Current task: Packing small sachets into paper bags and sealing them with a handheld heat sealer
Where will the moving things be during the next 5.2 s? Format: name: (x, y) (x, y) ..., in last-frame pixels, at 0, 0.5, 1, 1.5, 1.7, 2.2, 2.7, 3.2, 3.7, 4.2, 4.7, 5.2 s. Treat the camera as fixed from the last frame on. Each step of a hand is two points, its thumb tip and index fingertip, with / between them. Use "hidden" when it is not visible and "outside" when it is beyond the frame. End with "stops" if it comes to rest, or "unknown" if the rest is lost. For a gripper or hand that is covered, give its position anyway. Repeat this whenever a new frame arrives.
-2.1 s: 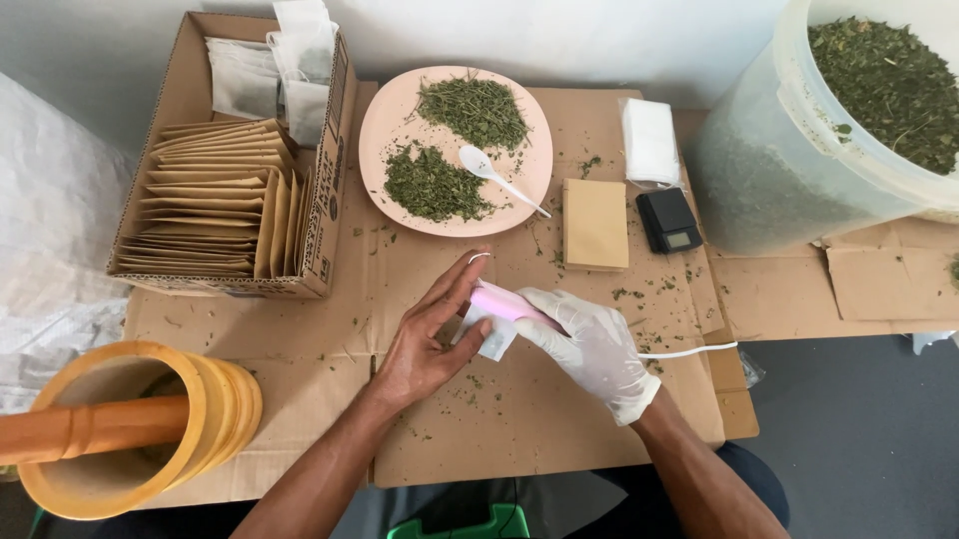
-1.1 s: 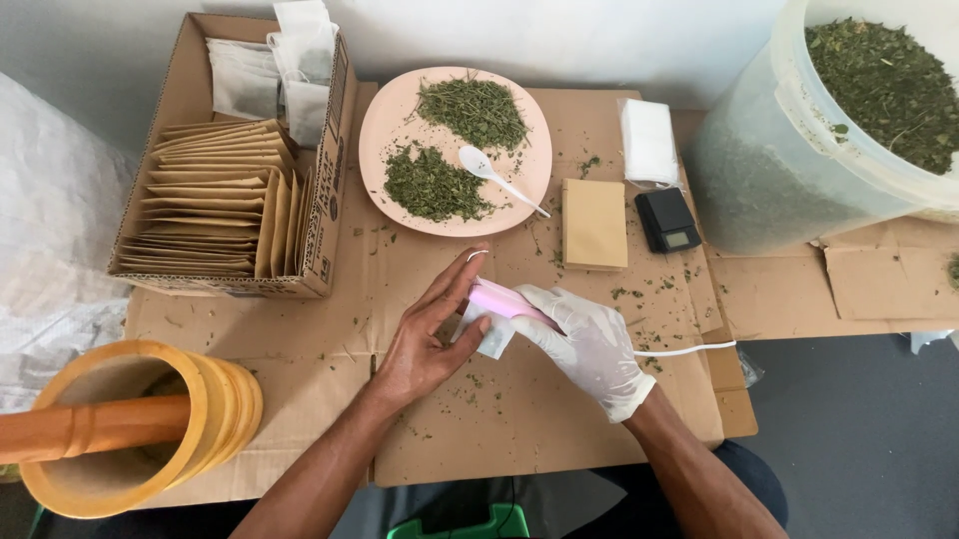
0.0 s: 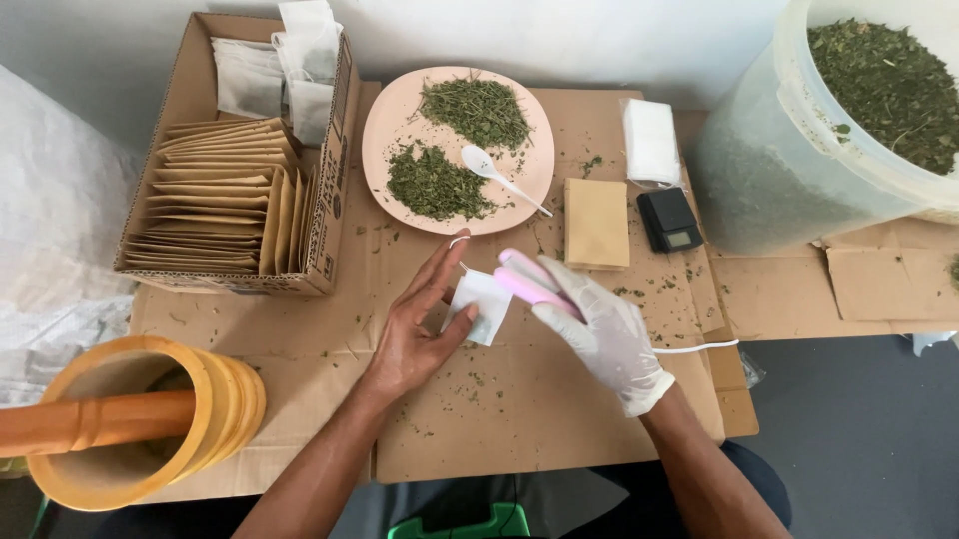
pink handheld heat sealer: (548, 295) (544, 316) (553, 337) stops
white herb sachet: (479, 307) (468, 292) (468, 290) (464, 289) (464, 289) (464, 291) (480, 287) (495, 268) (485, 272) (510, 248) (531, 259) (512, 301)
small brown paper bag: (596, 222) (596, 222) (596, 222) (596, 222) (597, 224) (607, 210) (552, 216) (461, 319) (453, 325) (439, 292) (449, 287) (481, 269)
left hand: (475, 310)/(463, 243) (462, 293)/(443, 226) (461, 291)/(442, 225) (459, 289)/(438, 223) (457, 290)/(436, 223) (458, 293)/(439, 225) (471, 291)/(457, 212) (484, 267)/(485, 186) (477, 274)/(487, 200) (458, 266)/(408, 161) (449, 249)/(367, 129) (492, 283)/(461, 169)
right hand: (534, 310)/(542, 262) (536, 324)/(549, 281) (594, 282)/(599, 240) (608, 271)/(606, 238) (610, 269)/(608, 243) (624, 239)/(629, 225) (604, 197)/(606, 177) (523, 243)/(508, 225) (495, 276)/(494, 248) (530, 230)/(505, 170) (542, 248)/(524, 238) (513, 265)/(500, 260)

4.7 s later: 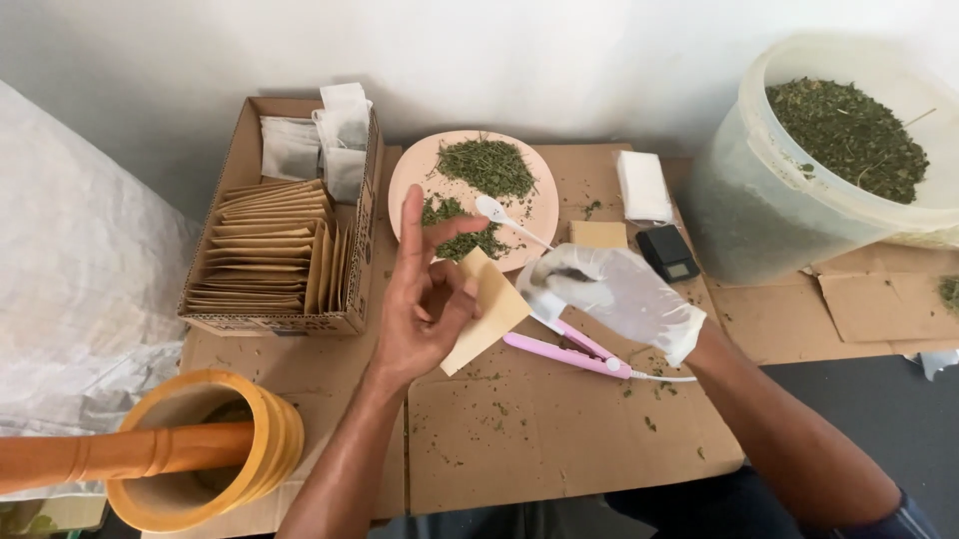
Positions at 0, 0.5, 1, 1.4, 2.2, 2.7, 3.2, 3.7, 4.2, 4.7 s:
white herb sachet: (542, 295) (526, 334) (536, 327) (534, 338) hidden hidden hidden hidden hidden (527, 285)
small brown paper bag: (479, 310) (504, 296) (513, 306) (511, 312) (506, 322) (514, 328) (519, 339) (518, 344) (512, 343) (498, 330)
left hand: (470, 287)/(402, 188) (508, 316)/(480, 218) (516, 338)/(519, 283) (512, 346)/(522, 281) (500, 344)/(511, 265) (508, 355)/(524, 272) (521, 366)/(531, 283) (530, 381)/(523, 294) (539, 382)/(514, 305) (533, 365)/(491, 298)
right hand: (552, 284)/(534, 276) (526, 300)/(514, 297) (501, 297)/(515, 303) (522, 297)/(530, 313) (531, 330)/(520, 298) (528, 339)/(520, 303) (526, 339)/(512, 298) (536, 341)/(514, 295) (542, 342)/(511, 291) (516, 318)/(516, 279)

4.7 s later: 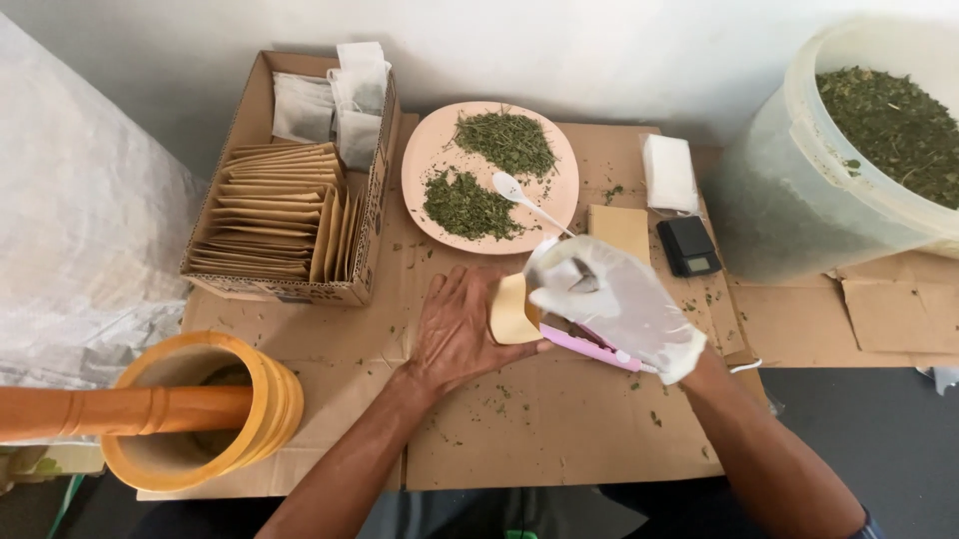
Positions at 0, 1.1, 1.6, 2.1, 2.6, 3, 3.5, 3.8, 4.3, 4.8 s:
white herb sachet: (545, 265) (543, 272) (539, 266) (536, 268) (540, 264) (535, 268) (523, 273) (524, 275) (518, 279) (513, 281)
small brown paper bag: (511, 310) (505, 303) (502, 301) (500, 302) (500, 301) (500, 300) (494, 295) stops
left hand: (545, 347)/(505, 277) (543, 341)/(493, 265) (540, 335)/(486, 263) (539, 338)/(484, 264) (540, 337)/(486, 260) (539, 334)/(482, 261) (530, 324)/(475, 256) (530, 321)/(475, 258) (529, 326)/(478, 263) (523, 320)/(472, 259)
right hand: (532, 298)/(534, 258) (527, 278)/(529, 262) (540, 269)/(567, 200) (526, 269)/(539, 209) (545, 263)/(557, 219) (510, 293)/(524, 248) (512, 290)/(524, 282) (529, 285)/(537, 276) (513, 273)/(505, 209) (511, 305)/(510, 286)

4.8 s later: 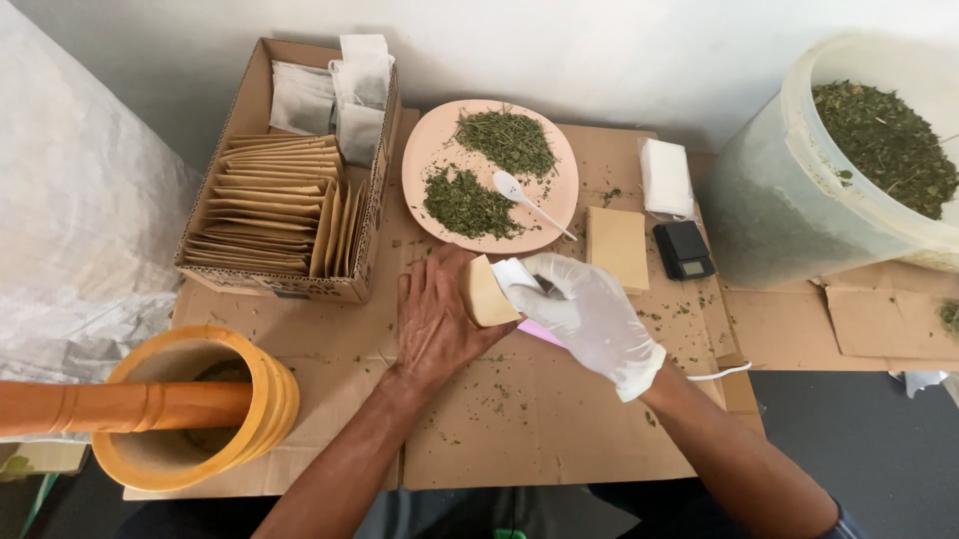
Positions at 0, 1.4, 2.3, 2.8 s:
small brown paper bag: (485, 293) (488, 291) (511, 284) (511, 285)
left hand: (519, 319)/(471, 256) (507, 310)/(478, 266) (468, 283)/(470, 267) (466, 286)/(476, 282)
right hand: (510, 304)/(509, 284) (464, 317)/(467, 288) (536, 311)/(521, 289) (534, 303)/(518, 291)

